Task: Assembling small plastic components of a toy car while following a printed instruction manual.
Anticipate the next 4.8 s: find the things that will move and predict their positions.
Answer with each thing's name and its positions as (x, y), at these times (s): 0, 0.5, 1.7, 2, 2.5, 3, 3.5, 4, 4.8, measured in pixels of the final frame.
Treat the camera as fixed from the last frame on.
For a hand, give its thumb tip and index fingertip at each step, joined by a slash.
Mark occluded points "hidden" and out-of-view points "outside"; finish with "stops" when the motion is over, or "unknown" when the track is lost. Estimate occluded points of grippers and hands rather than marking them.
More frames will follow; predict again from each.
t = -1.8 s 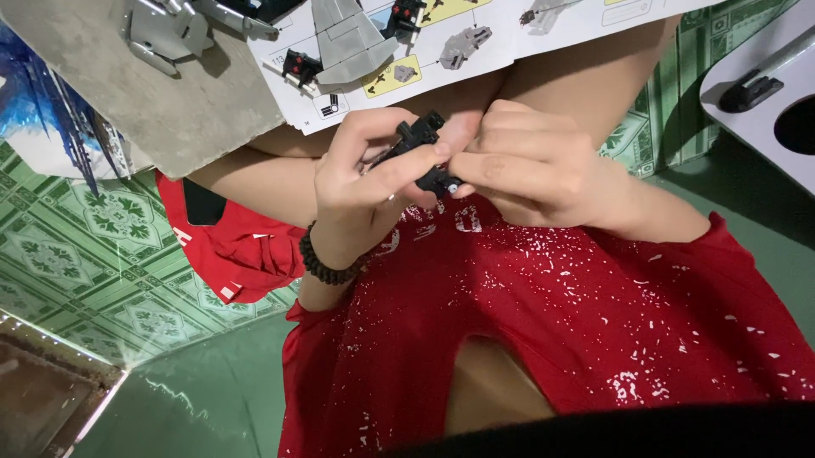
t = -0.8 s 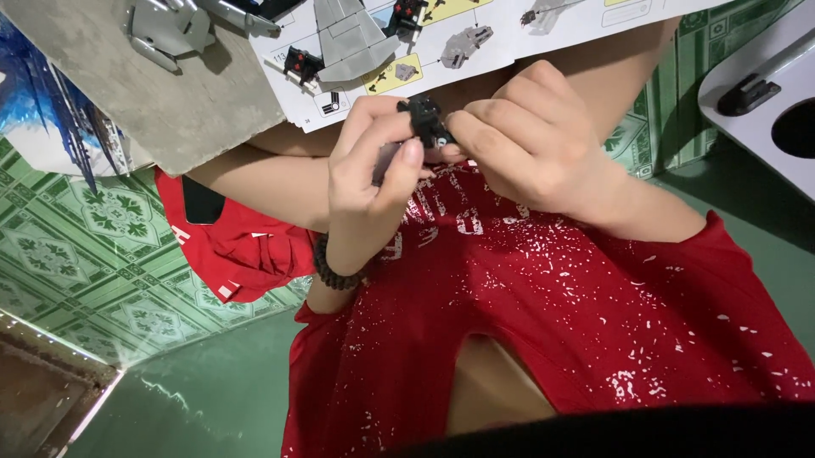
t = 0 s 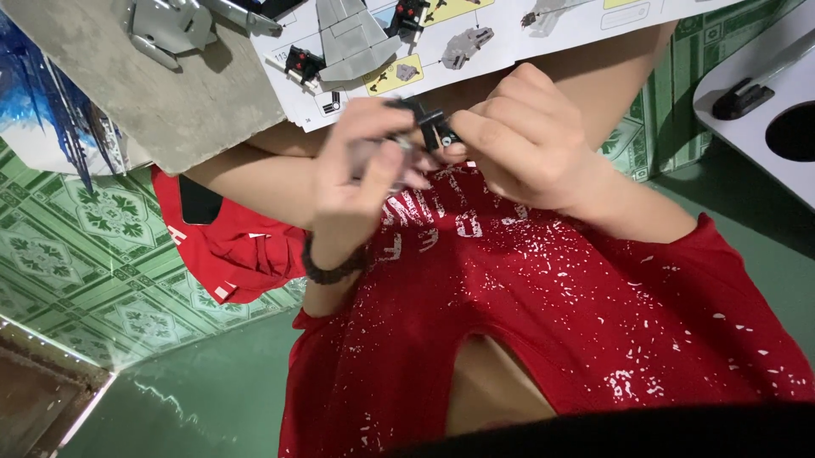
black and gray brick subassembly: (397, 130) (376, 148) (375, 159) (377, 149) (384, 144) (386, 134) (385, 126) (396, 122) (402, 112)
small black connector piece: (439, 132) (433, 143) (433, 151) (432, 150) (425, 136) (422, 125) (420, 114) (425, 95) (436, 76)
left hand: (400, 147)/(400, 112) (355, 149)/(383, 91) (423, 164)/(392, 125) (384, 157)/(388, 116) (406, 162)/(391, 105) (408, 148)/(375, 86) (409, 138)/(369, 75) (388, 129)/(354, 71) (398, 140)/(392, 115)
right hand: (453, 125)/(454, 121) (451, 143)/(445, 131) (446, 157)/(446, 142) (450, 152)/(447, 139) (438, 145)/(439, 135) (431, 134)/(431, 123) (433, 125)/(410, 87) (424, 125)/(422, 51) (422, 118)/(440, 27)

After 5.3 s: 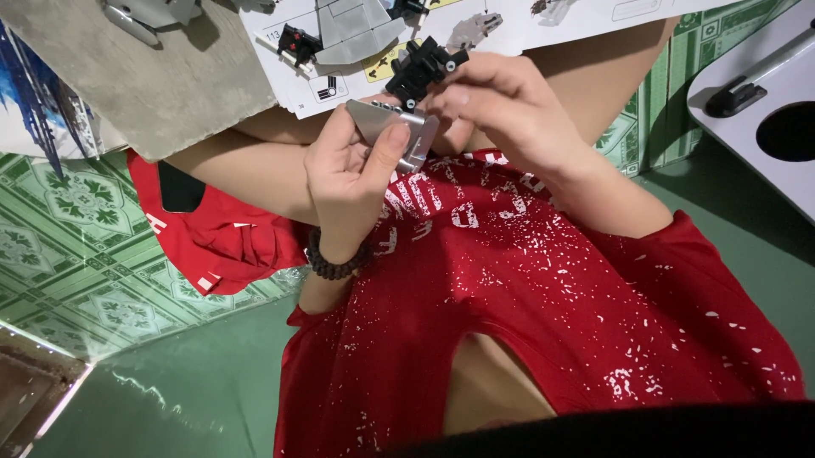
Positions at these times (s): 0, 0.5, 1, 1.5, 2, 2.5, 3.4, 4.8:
black and gray brick subassembly: (407, 104) (421, 112) (424, 119) (423, 117) (419, 117) (413, 122) (410, 127) (407, 150)
small black connector piece: (446, 61) (464, 82) (470, 89) (467, 84) (461, 79) (454, 88) (454, 107) (457, 151)
left hand: (401, 136)/(394, 104) (414, 147)/(404, 112) (416, 152)/(409, 117) (418, 152)/(402, 96) (416, 152)/(396, 95) (400, 142)/(394, 101) (391, 140)/(398, 107) (424, 170)/(417, 137)
right hand: (449, 102)/(430, 100) (437, 118)/(432, 104) (445, 125)/(437, 112) (448, 121)/(439, 112) (455, 117)/(435, 106) (477, 93)/(445, 89) (479, 123)/(481, 98) (479, 174)/(460, 143)

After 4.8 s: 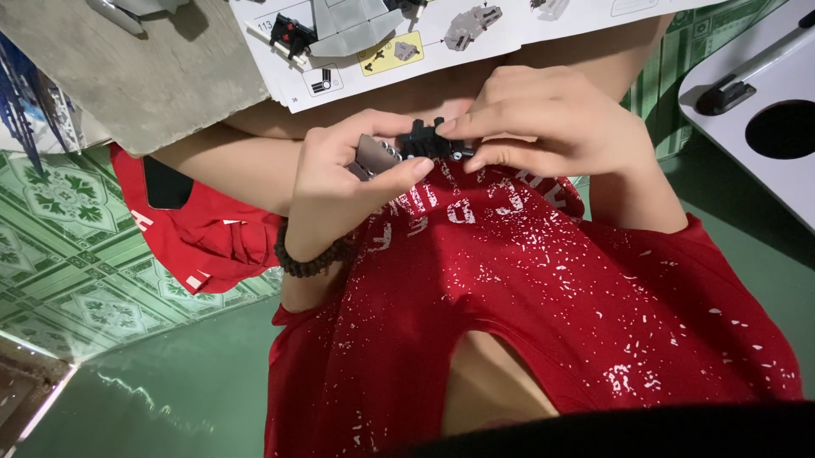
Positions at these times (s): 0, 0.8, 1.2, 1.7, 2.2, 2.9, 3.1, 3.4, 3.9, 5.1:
small black connector piece: (455, 148) (442, 132) (435, 130) (447, 126) (443, 135) (437, 140) (438, 140) (444, 140) (442, 147) (434, 139)
left hand: (421, 167)/(415, 133) (423, 152)/(406, 115) (421, 156)/(399, 121) (422, 157)/(397, 82) (422, 161)/(414, 110) (428, 169)/(413, 125) (427, 169)/(413, 129) (436, 170)/(421, 115) (435, 175)/(418, 117) (425, 156)/(404, 93)
right hand: (477, 170)/(457, 140) (439, 130)/(424, 103) (435, 119)/(421, 103) (463, 151)/(448, 101) (458, 140)/(454, 122) (459, 135)/(447, 136) (456, 136)/(447, 128) (464, 127)/(451, 120) (464, 133)/(451, 123) (458, 129)/(445, 119)

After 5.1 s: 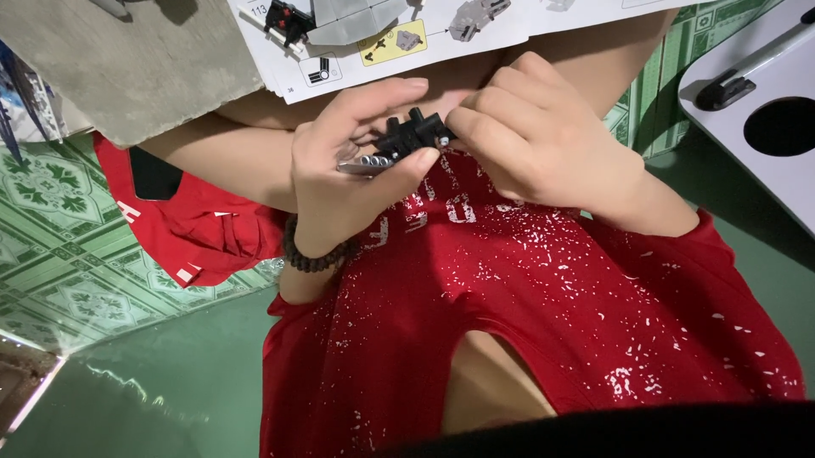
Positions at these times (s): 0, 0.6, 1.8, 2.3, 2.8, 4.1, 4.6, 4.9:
black and gray brick subassembly: (396, 145) (408, 112) (285, 115) (261, 93) (254, 95) (343, 76) (351, 20) (355, 26)
small black connector piece: (438, 134) (447, 83) hidden hidden hidden hidden hidden hidden
gray plate assembly with white rods: (349, 17) (349, 17) (349, 17) (353, 27) (423, 59) (384, 122) (404, 79) (406, 89)
left hand: (429, 151)/(409, 85) (410, 144)/(366, 47) (293, 128)/(252, 74) (281, 105)/(222, 51) (270, 111)/(220, 67) (310, 57)/(216, 10) (361, 90)/(357, 42) (335, 82)/(363, 92)
right hand: (463, 123)/(451, 113) (443, 119)/(435, 75) (420, 90)/(426, 58) (421, 10)/(413, 25) (484, 74)/(488, 68) (429, 92)/(411, 61) (434, 56)/(421, 16) (438, 67)/(429, 27)

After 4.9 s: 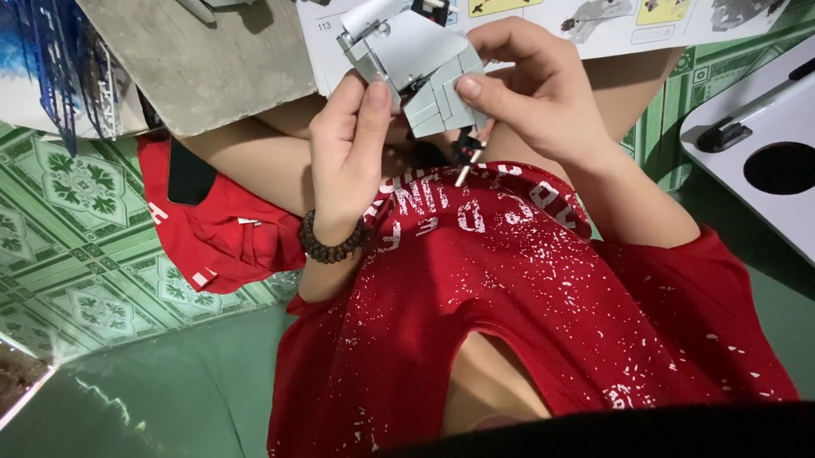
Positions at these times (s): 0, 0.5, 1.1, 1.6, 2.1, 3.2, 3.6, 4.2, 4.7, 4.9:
black and gray brick subassembly: (401, 48) (405, 49) (402, 53) (415, 69) (415, 73) (420, 137) (435, 111) (414, 101) (417, 82) (420, 76)
gray plate assembly with white rods: (446, 97) (450, 97) (447, 97) (462, 112) (469, 106) (435, 149) (468, 66) (450, 78) (454, 68) (457, 65)
left hand: (380, 93)/(401, 105) (426, 119)/(412, 81) (419, 116)/(410, 78) (405, 126)/(414, 92) (416, 126)/(414, 127) (412, 115)/(429, 44) (337, 120)/(393, 78) (408, 118)/(386, 73) (400, 99)/(387, 91) (407, 102)/(392, 86)
right hand: (466, 88)/(461, 55) (463, 98)/(462, 58) (460, 101)/(457, 65) (482, 105)/(479, 66) (482, 107)/(483, 71) (475, 152)/(437, 91) (477, 124)/(465, 75) (465, 98)/(436, 80) (468, 98)/(443, 67) (472, 100)/(450, 67)

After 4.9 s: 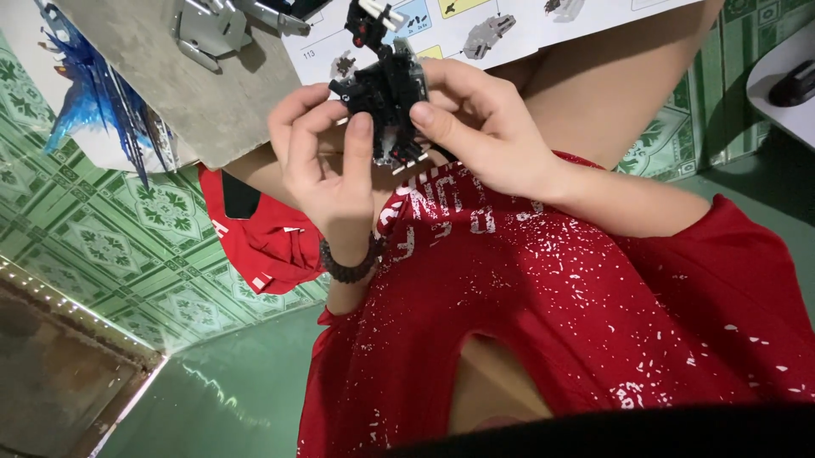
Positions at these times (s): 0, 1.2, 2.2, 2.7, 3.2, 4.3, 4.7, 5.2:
black and gray brick subassembly: (371, 99) (384, 106) (387, 137) (391, 177) (434, 183) (396, 160) (384, 139) (388, 144)
gray plate assembly with white rods: (402, 84) (418, 89) (425, 117) (441, 155) (459, 153) (431, 137) (401, 108) (407, 111)
left hand: (366, 124)/(349, 111) (381, 123)/(364, 76) (410, 142)/(386, 111) (431, 179)/(411, 140) (431, 180)/(426, 161) (421, 177)/(392, 132) (406, 148)/(359, 125) (409, 145)/(370, 121)
right hand: (420, 116)/(396, 87) (434, 121)/(412, 95) (421, 154)/(427, 102) (442, 184)/(424, 132) (456, 195)/(427, 136) (449, 174)/(424, 128) (415, 150)/(425, 116) (413, 134)/(439, 128)

